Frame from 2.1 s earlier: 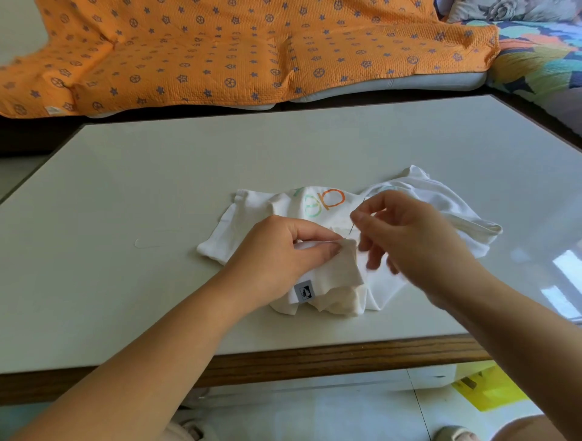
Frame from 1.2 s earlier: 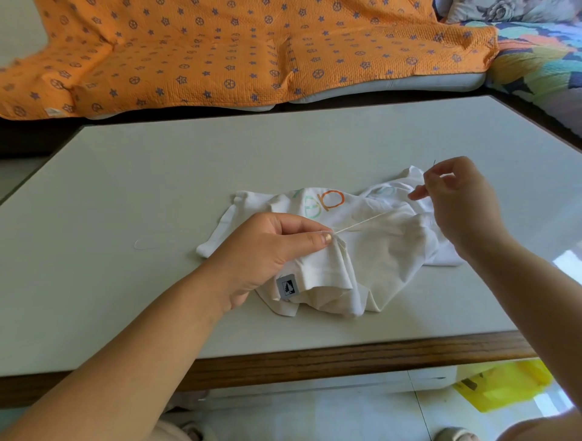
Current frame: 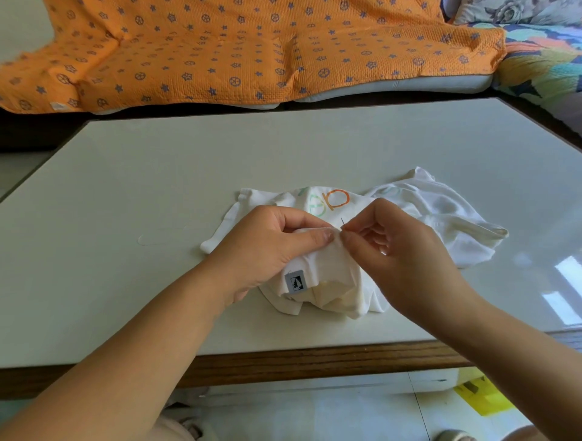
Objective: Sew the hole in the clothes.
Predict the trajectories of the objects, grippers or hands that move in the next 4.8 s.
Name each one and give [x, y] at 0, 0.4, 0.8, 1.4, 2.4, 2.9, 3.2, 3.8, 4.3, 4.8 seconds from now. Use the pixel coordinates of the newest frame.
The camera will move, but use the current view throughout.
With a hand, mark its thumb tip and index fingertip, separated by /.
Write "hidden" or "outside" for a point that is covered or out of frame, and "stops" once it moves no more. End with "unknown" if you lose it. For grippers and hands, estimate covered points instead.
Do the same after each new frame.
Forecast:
white T-shirt with colored letters: [346, 255] [343, 252] [342, 253] [340, 254] [340, 257] [353, 250] [355, 249] [357, 249] [340, 260] [349, 251]
sewing needle with white thread: [344, 223] [345, 228] [343, 239] [343, 238] [335, 222] [399, 170] [438, 151] [417, 170] [332, 233] [353, 218]
left hand: [331, 235]/[337, 233] [326, 232]/[331, 229] [327, 232]/[333, 231] [330, 238]/[333, 233] [338, 242]/[336, 239] [335, 245]/[340, 242] [328, 248]/[334, 247] [315, 249]/[324, 249] [330, 242]/[332, 240] [323, 233]/[327, 241]
right hand: [344, 234]/[346, 236] [354, 234]/[345, 237] [353, 243]/[341, 243] [349, 242]/[340, 245] [345, 236]/[336, 236] [399, 169]/[400, 172] [433, 161]/[431, 163] [419, 174]/[417, 179] [334, 239]/[340, 244] [356, 237]/[360, 238]

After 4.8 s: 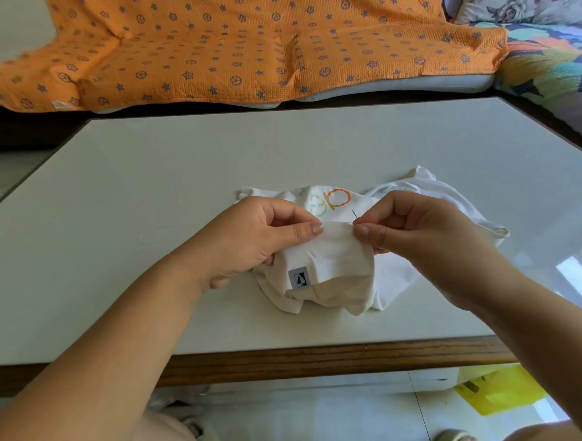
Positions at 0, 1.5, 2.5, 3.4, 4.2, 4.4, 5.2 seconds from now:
white T-shirt with colored letters: [350, 249] [342, 256] [338, 257] [348, 241] [357, 249] [357, 248] [340, 256]
sewing needle with white thread: [355, 216] [340, 235] [334, 239] [353, 223] [447, 158] [434, 166] [339, 224]
left hand: [325, 231]/[328, 239] [325, 228]/[331, 230] [333, 238]/[335, 236] [343, 248]/[355, 244] [337, 246]/[345, 249] [332, 246]/[341, 247] [329, 236]/[336, 236]
right hand: [357, 235]/[361, 235] [348, 241]/[338, 246] [341, 240]/[338, 246] [345, 229]/[343, 242] [439, 164]/[435, 167] [438, 167]/[434, 169] [338, 237]/[342, 240]

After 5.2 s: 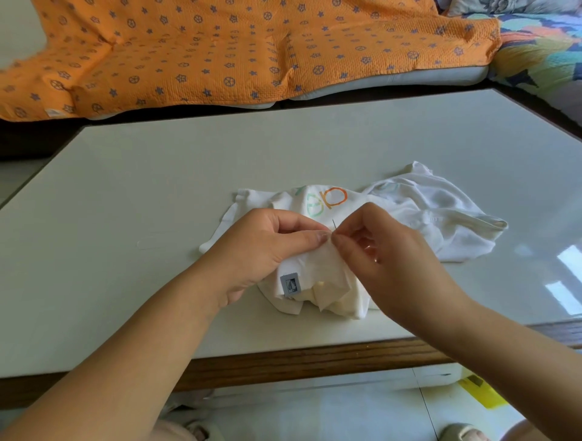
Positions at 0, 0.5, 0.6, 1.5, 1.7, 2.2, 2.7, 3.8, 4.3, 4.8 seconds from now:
white T-shirt with colored letters: [336, 256] [342, 252] [341, 254] [339, 256] [339, 257] [334, 257] [325, 264] [337, 251] [350, 246] [353, 244]
sewing needle with white thread: [335, 225] [335, 229] [336, 235] [334, 239] [334, 240] [332, 238] [325, 242] [336, 225] [373, 184] [453, 166]
left hand: [325, 237]/[332, 236] [319, 235]/[326, 232] [320, 235]/[326, 232] [319, 235]/[325, 233] [322, 239]/[327, 236] [327, 243]/[327, 240] [338, 247]/[334, 247] [330, 245]/[336, 240] [324, 239]/[327, 236] [314, 229]/[318, 226]
right hand: [334, 237]/[338, 240] [347, 236]/[336, 237] [348, 242]/[335, 244] [345, 249]/[333, 252] [343, 251]/[333, 253] [336, 246]/[331, 253] [330, 245]/[329, 243] [339, 222]/[340, 230] [377, 180]/[379, 183] [437, 173]/[431, 175]

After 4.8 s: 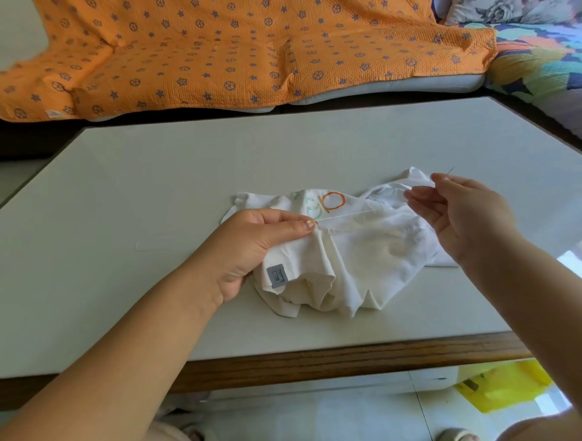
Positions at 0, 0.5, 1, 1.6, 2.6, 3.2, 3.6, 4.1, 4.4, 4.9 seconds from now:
white T-shirt with colored letters: [351, 247] [352, 245] [336, 258] [346, 249] [338, 257] [339, 255] [333, 252] [338, 255] [349, 252] [352, 249]
sewing needle with white thread: [449, 172] [432, 172] [327, 224] [346, 219] [334, 234] [332, 225] [337, 222] [341, 215] [396, 167] [426, 159]
left hand: [313, 232]/[317, 229] [305, 229]/[309, 228] [323, 230]/[325, 228] [319, 228]/[322, 231] [319, 229]/[322, 226] [329, 241]/[333, 234] [332, 246]/[346, 233] [336, 238]/[343, 232] [334, 246]/[342, 241] [327, 250]/[334, 248]
right hand: [434, 179]/[427, 181] [433, 173]/[425, 179] [330, 234]/[327, 241] [349, 232]/[350, 232] [341, 237]/[332, 244] [342, 236]/[341, 249] [336, 231]/[340, 228] [339, 220]/[337, 224] [385, 179]/[379, 181] [428, 170]/[421, 173]

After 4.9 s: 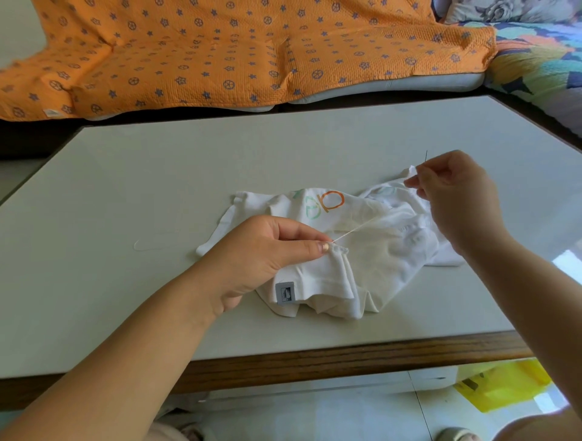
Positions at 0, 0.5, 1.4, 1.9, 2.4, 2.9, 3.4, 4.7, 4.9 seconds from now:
white T-shirt with colored letters: [351, 248] [351, 248] [341, 252] [337, 255] [335, 256] [337, 256] [335, 257] [351, 247] [349, 247]
sewing needle with white thread: [426, 157] [423, 179] [339, 215] [339, 240] [334, 245] [335, 244] [337, 244] [426, 177] [465, 166]
left hand: [326, 250]/[333, 247] [315, 252]/[325, 249] [317, 239]/[321, 238] [317, 237]/[324, 236] [319, 237]/[323, 236] [317, 236]/[324, 236] [322, 242]/[328, 239] [324, 238]/[325, 237] [319, 236]/[319, 235]
right hand: [428, 169]/[420, 172] [436, 188]/[427, 193] [340, 236]/[342, 238] [345, 249]/[340, 255] [344, 252]/[329, 250] [345, 253]/[328, 247] [342, 249]/[332, 251] [418, 178]/[416, 179] [450, 173]/[446, 176]

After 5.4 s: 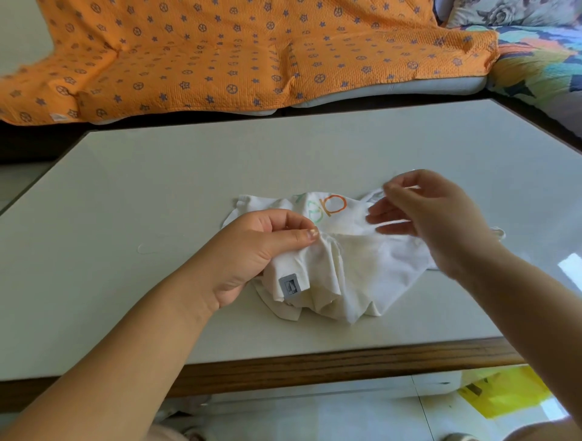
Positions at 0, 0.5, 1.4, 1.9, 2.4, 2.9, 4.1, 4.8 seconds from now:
white T-shirt with colored letters: [351, 251] [346, 254] [349, 253] [332, 254] [337, 261] [340, 260] [348, 255] [341, 256]
sewing needle with white thread: [386, 183] [350, 219] [374, 211] [334, 255] hidden hidden [358, 239] [343, 233]
left hand: [318, 237]/[317, 235] [322, 243]/[324, 239] [304, 244]/[300, 245] [307, 239]/[306, 244] [309, 227]/[307, 238] [309, 226]/[315, 228] [323, 234]/[327, 236] [319, 232]/[324, 236]
right hand: [382, 193]/[383, 198] [347, 233]/[352, 236] [378, 221]/[385, 224] [339, 262]/[345, 268] [321, 270]/[324, 261] [319, 274]/[335, 262] [360, 244]/[357, 253] [348, 240]/[339, 243]

